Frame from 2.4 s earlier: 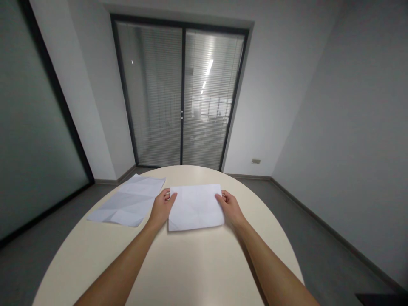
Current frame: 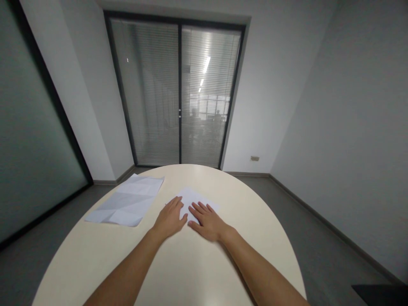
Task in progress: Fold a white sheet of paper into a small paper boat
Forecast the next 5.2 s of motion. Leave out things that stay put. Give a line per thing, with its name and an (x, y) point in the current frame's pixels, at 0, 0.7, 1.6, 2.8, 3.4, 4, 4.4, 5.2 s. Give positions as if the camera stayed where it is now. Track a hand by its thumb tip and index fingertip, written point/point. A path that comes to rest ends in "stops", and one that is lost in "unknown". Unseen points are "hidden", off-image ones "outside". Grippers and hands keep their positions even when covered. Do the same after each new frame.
folded white paper sheet: (194, 209) (194, 210) (194, 210) (188, 210) (187, 209) stops
left hand: (186, 214)/(185, 207) (186, 213)/(189, 204) (185, 212)/(181, 200) (190, 225)/(191, 216) (191, 223)/(190, 218) (188, 212)/(191, 212) (186, 214)/(189, 214) (190, 216)/(195, 214)
right hand: (190, 222)/(190, 207) (192, 218)/(191, 205) (202, 213)/(204, 201) (199, 234)/(195, 214) (199, 231)/(196, 217) (201, 212)/(203, 216) (204, 208)/(200, 202) (199, 212)/(194, 206)

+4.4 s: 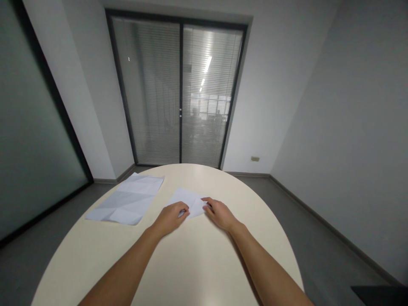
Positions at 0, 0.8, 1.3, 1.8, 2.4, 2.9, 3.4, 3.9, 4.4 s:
folded white paper sheet: (188, 204) (190, 204) (191, 205) (192, 208) (191, 208) (191, 208) (191, 212) stops
left hand: (188, 212)/(190, 212) (191, 214)/(196, 212) (191, 215)/(196, 211) (192, 220)/(196, 212) (191, 219)/(195, 207) (191, 219)/(194, 207) (194, 224)/(198, 213) (194, 219)/(196, 210) (197, 245)/(201, 218)
right hand: (205, 207)/(201, 200) (201, 210)/(195, 204) (198, 214)/(201, 202) (199, 213)/(203, 200) (200, 212)/(199, 200) (201, 211)/(202, 200) (203, 213)/(201, 202) (200, 218)/(195, 209) (206, 211)/(202, 206)

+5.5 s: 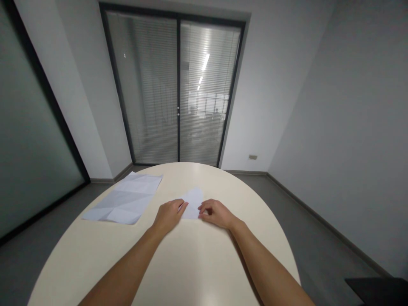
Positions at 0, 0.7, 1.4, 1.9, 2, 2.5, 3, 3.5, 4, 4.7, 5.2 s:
folded white paper sheet: (189, 206) (189, 205) (191, 204) (191, 205) (191, 205) (193, 207) (199, 216) (197, 219) (193, 218) (195, 214) (196, 212)
left hand: (186, 204)/(185, 209) (191, 213)/(192, 212) (194, 216)/(192, 202) (187, 209)/(181, 200) (187, 209)/(184, 201) (189, 211)/(191, 206) (191, 218)/(194, 211) (192, 219)/(194, 215) (193, 210)/(191, 210) (197, 223)/(199, 210) (195, 221)/(198, 210)
right hand: (200, 217)/(199, 216) (200, 218)/(196, 210) (199, 217)/(196, 205) (198, 218)/(197, 205) (199, 217)/(197, 205) (199, 216)/(202, 220) (200, 220)/(193, 206) (199, 219)/(196, 204) (199, 218)/(197, 203) (202, 213)/(196, 203) (200, 223)/(198, 210)

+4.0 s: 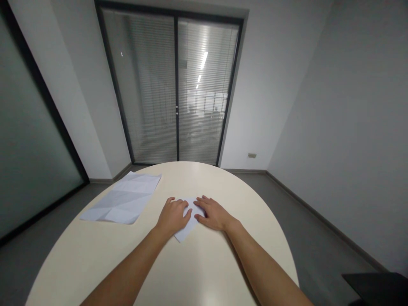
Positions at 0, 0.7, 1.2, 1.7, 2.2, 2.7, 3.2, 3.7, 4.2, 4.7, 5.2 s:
folded white paper sheet: (191, 217) (192, 213) (193, 211) (194, 208) (195, 209) (196, 209) (196, 209) (197, 208) (194, 207) stops
left hand: (190, 209)/(189, 209) (194, 222)/(197, 209) (193, 220)/(196, 209) (192, 216)/(195, 211) (189, 209)/(191, 209) (186, 209)/(189, 205) (187, 211)/(195, 210) (197, 217)/(197, 209) (195, 214)/(195, 204) (192, 219)/(197, 208) (191, 212)/(192, 203)
right hand: (197, 217)/(194, 202) (200, 212)/(193, 202) (198, 222)/(196, 209) (200, 217)/(199, 211) (204, 204)/(202, 206) (207, 206)/(201, 202) (208, 207)/(200, 200) (213, 203)/(205, 197) (196, 211)/(195, 201) (197, 210)/(201, 198) (196, 212)/(198, 199)

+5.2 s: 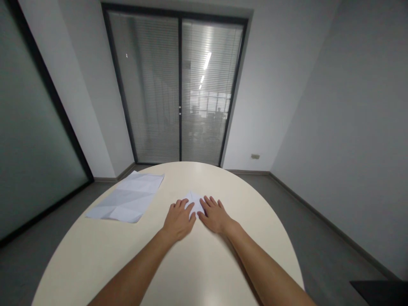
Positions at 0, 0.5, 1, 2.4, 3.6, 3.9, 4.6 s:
left hand: (194, 213)/(195, 204) (192, 211)/(192, 203) (196, 211)/(195, 206) (190, 212)/(194, 215) (180, 201)/(180, 196) (180, 199)/(178, 194) (184, 213)/(194, 209)
right hand: (198, 213)/(201, 199) (201, 211)/(200, 208) (207, 213)/(201, 211) (204, 211)/(202, 207) (208, 200)/(208, 198) (209, 197)/(210, 191) (208, 203)/(205, 195)

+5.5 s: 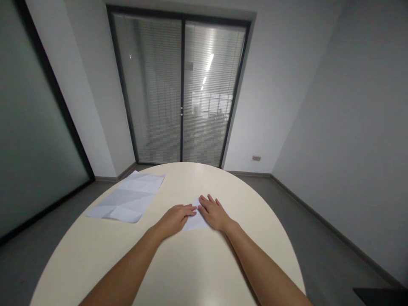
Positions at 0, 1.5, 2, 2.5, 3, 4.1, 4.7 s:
left hand: (188, 215)/(199, 215) (179, 209)/(176, 206) (178, 210)/(177, 207) (180, 210)/(179, 207) (181, 209)/(182, 208) (182, 209)/(187, 211) (187, 211)/(187, 214)
right hand: (199, 207)/(198, 199) (211, 210)/(219, 203) (211, 210)/(219, 207) (212, 210)/(221, 207) (213, 209)/(219, 205) (215, 206)/(211, 205) (209, 211)/(211, 211)

